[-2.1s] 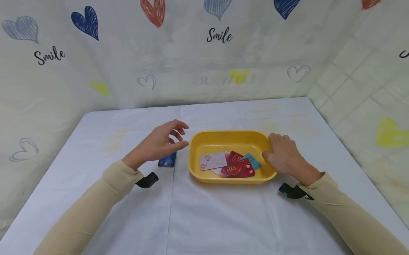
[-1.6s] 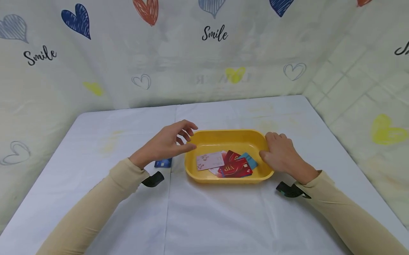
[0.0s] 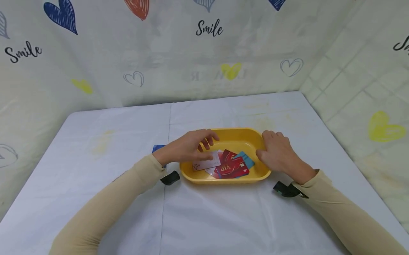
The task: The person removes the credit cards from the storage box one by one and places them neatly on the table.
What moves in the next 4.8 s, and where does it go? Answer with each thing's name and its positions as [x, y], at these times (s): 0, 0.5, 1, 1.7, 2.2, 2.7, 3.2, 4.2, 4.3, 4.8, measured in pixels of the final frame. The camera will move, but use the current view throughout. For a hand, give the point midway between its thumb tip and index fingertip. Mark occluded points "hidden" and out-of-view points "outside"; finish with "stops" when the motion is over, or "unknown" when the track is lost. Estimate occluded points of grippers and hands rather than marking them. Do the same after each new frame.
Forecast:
left hand: [221, 150] [222, 152] [221, 154] [221, 156] [221, 157] [221, 158] [222, 158] [221, 159] stops

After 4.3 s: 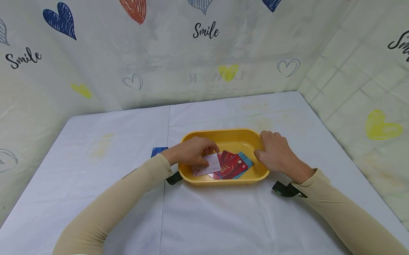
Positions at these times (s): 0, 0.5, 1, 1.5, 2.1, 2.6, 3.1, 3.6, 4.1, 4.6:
left hand: [220, 160] [221, 162] [221, 161] [221, 161] [218, 159] [217, 158] [215, 157] [213, 157] [210, 156] [205, 155]

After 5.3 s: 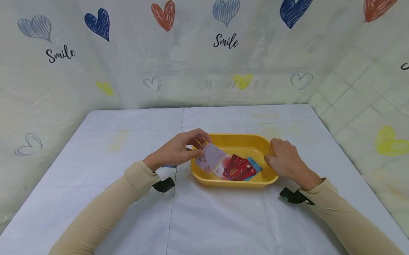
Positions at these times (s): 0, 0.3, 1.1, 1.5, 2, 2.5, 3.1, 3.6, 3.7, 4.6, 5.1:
pale pink floral card: [210, 158] [207, 155] [197, 151] [188, 151] [179, 148] [171, 147] [165, 148] [159, 148] [158, 148] [153, 150] [153, 152]
left hand: [212, 148] [208, 146] [196, 141] [187, 143] [177, 140] [169, 140] [162, 139] [158, 140] [157, 141] [152, 142] [152, 144]

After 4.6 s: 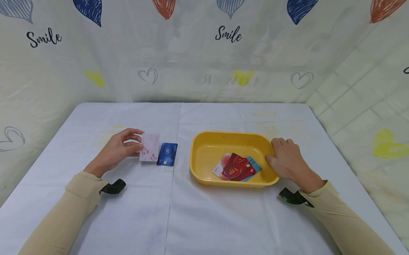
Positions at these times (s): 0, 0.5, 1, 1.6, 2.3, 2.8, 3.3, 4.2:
left hand: [148, 139] [148, 142] [149, 144] [150, 146] [149, 148] [148, 146] [151, 139] [171, 130]

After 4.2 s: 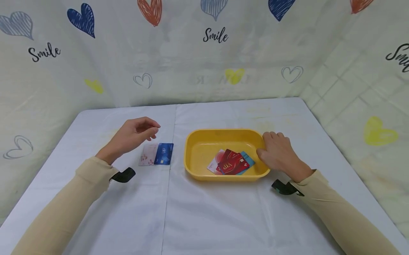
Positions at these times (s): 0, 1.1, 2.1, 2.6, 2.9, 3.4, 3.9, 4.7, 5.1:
left hand: [163, 129] [190, 128] [215, 132] [224, 141] [229, 143] [235, 146] [241, 151] [244, 159] [243, 163]

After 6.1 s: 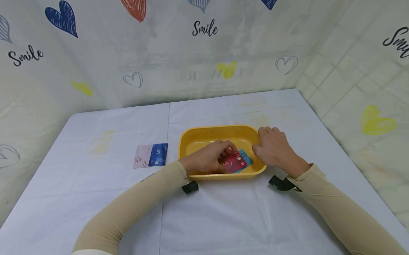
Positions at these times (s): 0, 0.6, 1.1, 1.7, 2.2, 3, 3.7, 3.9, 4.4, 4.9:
red VIP card: [231, 164] [235, 166] [234, 165] [233, 165] [232, 164] [231, 163] [228, 158] [227, 157] [225, 158] [222, 156]
left hand: [239, 162] [240, 161] [239, 162] [239, 159] [238, 160] [238, 157] [233, 149] [233, 149] [231, 152] [227, 150]

